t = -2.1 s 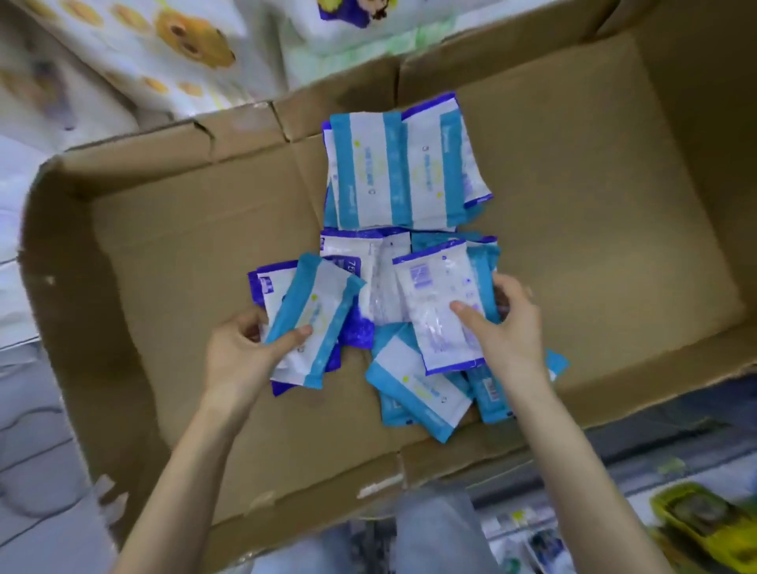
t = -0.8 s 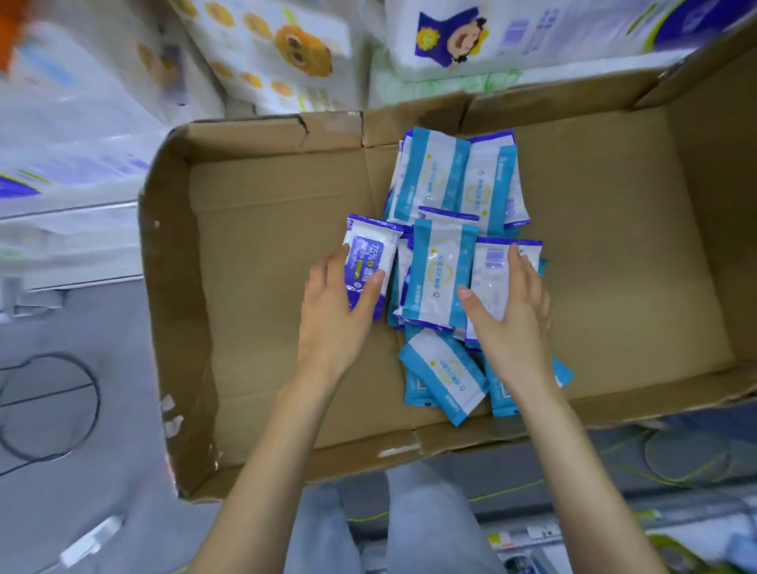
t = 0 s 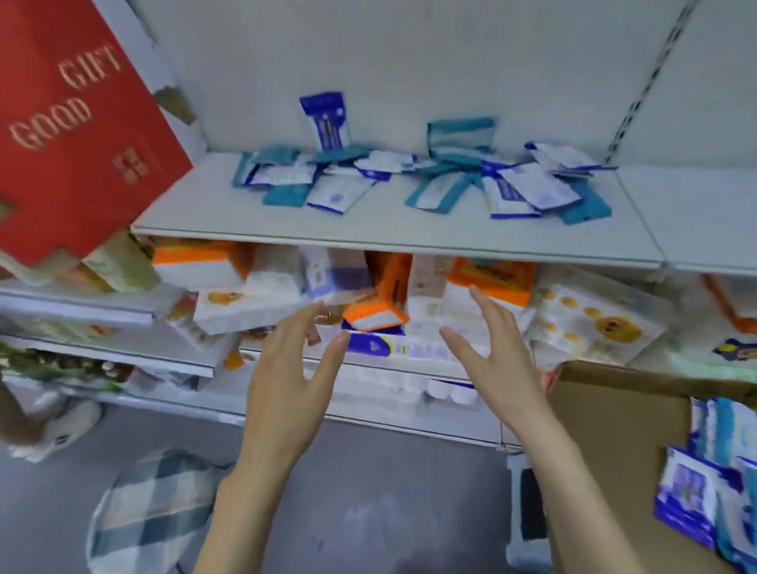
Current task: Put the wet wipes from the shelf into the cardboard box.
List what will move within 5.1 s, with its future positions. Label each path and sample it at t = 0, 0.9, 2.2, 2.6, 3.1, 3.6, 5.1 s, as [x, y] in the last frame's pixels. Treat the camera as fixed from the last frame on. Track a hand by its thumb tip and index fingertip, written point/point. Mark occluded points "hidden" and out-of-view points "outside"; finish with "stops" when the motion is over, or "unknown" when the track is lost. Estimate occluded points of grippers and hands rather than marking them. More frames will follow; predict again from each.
white and blue wipes pack: [284, 175] [284, 175] [289, 162] [243, 150] [412, 263] outside [750, 433]
white and blue wipes pack: [339, 193] [339, 193] [348, 166] [352, 158] [524, 281] outside outside
left hand: [343, 337]/[330, 303] [285, 166]/[282, 162] [292, 157]/[284, 155] [251, 144]/[245, 136] [410, 241]/[419, 234] outside [744, 440]/[722, 414]
right hand: [441, 329]/[469, 284] [322, 189]/[329, 171] [337, 155]/[361, 154] [335, 142]/[358, 131] [511, 244]/[505, 239] outside outside

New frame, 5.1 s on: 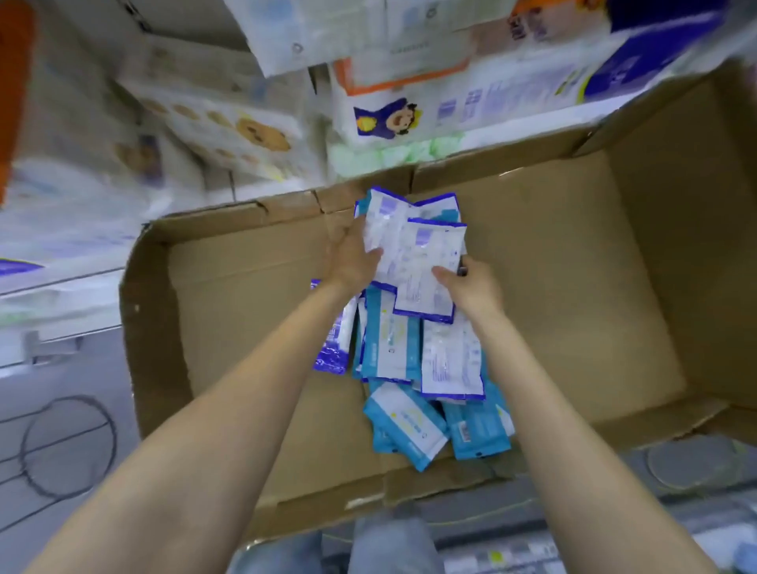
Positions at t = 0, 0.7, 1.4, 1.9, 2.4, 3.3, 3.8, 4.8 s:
white and blue wipes pack: [388, 234] [374, 243] stops
white and blue wipes pack: [428, 269] [436, 252] stops
teal and white wipes pack: outside outside outside outside outside outside outside [360, 488]
white and blue wipes pack: outside outside outside outside outside outside outside [458, 480]
left hand: [379, 246]/[370, 218] outside outside outside unknown
right hand: [433, 267]/[440, 271] outside outside outside outside outside outside [470, 467]/[479, 435]

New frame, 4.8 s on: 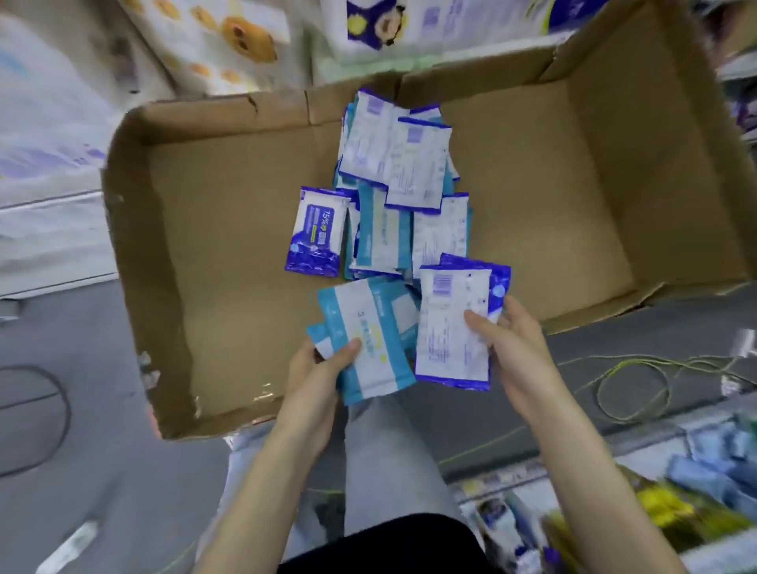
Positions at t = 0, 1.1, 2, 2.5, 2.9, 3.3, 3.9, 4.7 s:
teal and white wipes pack: [365, 338] [400, 322] stops
white and blue wipes pack: [455, 325] [442, 311] stops
left hand: [357, 346]/[353, 333] [173, 271]/[152, 258] unknown
right hand: [465, 316]/[471, 295] [240, 242]/[247, 173] unknown

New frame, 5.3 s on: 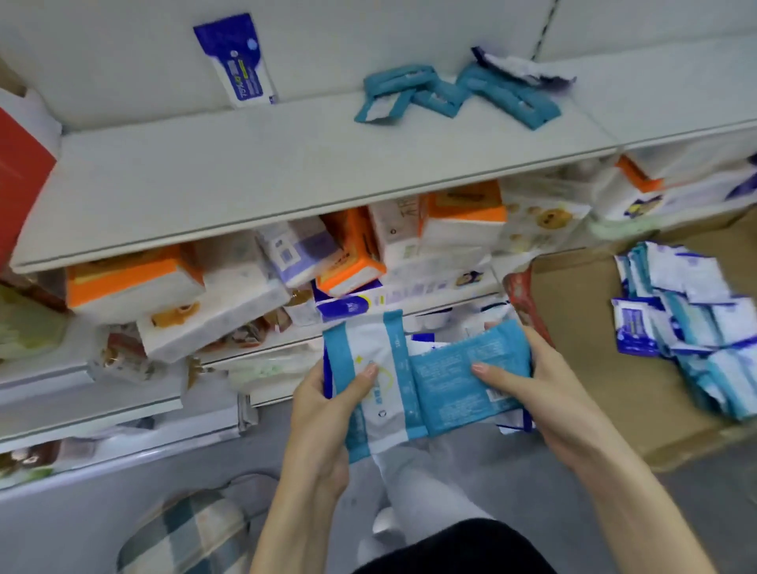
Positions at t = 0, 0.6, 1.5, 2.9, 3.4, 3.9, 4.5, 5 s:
teal and white wipes pack: [374, 382] [661, 456] [709, 329] stops
teal wipes pack: [471, 376] outside outside hidden hidden hidden hidden hidden
white and blue wipes pack: [491, 325] outside outside hidden hidden hidden hidden hidden
teal and white wipes pack: [384, 107] [384, 107] [384, 107] [384, 107] [384, 107] [392, 122] [393, 60] [418, 101]
teal wipes pack: [524, 103] [524, 103] [524, 103] [524, 103] [516, 98] [511, 116] [541, 74] [541, 99]
left hand: [377, 370]/[368, 352] [659, 447]/[654, 425] [710, 325]/[686, 321] [459, 201]/[443, 179] [392, 109]/[354, 102] [402, 114]/[373, 118] [400, 62]/[390, 75] [420, 106]/[410, 99]
right hand: [472, 369]/[480, 334] outside outside [524, 177]/[534, 142] [517, 100]/[524, 103] [501, 124]/[516, 107] [535, 63]/[542, 72] [537, 90]/[555, 75]

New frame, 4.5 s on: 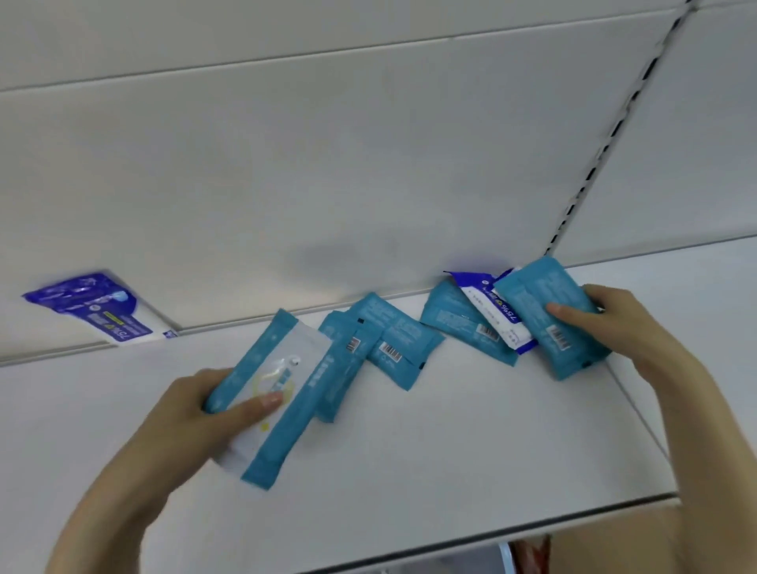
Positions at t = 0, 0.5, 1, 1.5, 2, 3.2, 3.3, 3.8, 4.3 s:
teal and white wipes pack: [274, 396] [348, 387] outside outside outside outside stops
teal wipes pack: [554, 317] [553, 367] outside outside outside outside stops
left hand: [292, 389]/[282, 396] [357, 383]/[340, 376] outside outside outside outside outside outside outside
right hand: [545, 306]/[556, 311] [546, 358]/[576, 331] outside outside outside outside outside outside outside

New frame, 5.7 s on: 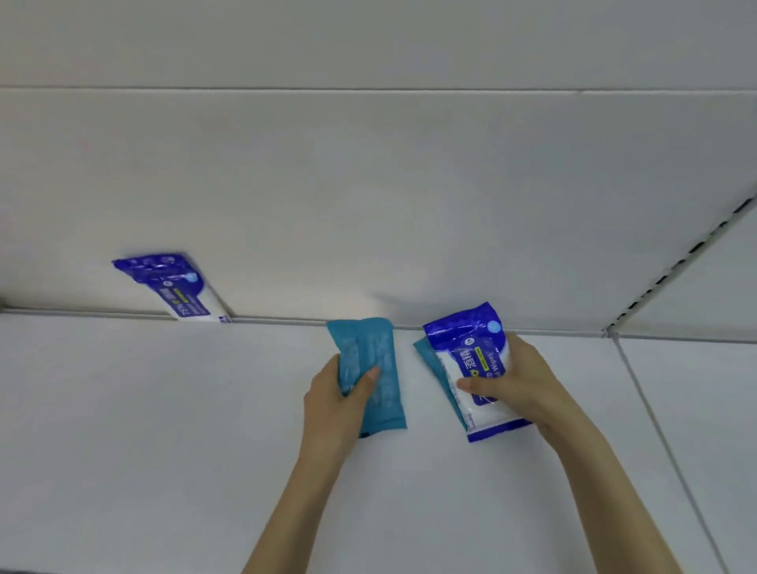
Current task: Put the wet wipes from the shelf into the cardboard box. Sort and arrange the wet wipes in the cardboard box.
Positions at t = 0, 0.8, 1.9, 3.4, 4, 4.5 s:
teal wipes pack: [368, 374] [187, 299] outside outside outside outside
blue alcohol wipes pack: [478, 372] [298, 380] hidden outside outside outside
blue alcohol wipes pack: [173, 286] [187, 265] hidden hidden hidden hidden
left hand: [375, 366]/[370, 368] [204, 306]/[176, 295] unknown
right hand: [453, 385]/[475, 352] [289, 367]/[300, 363] unknown

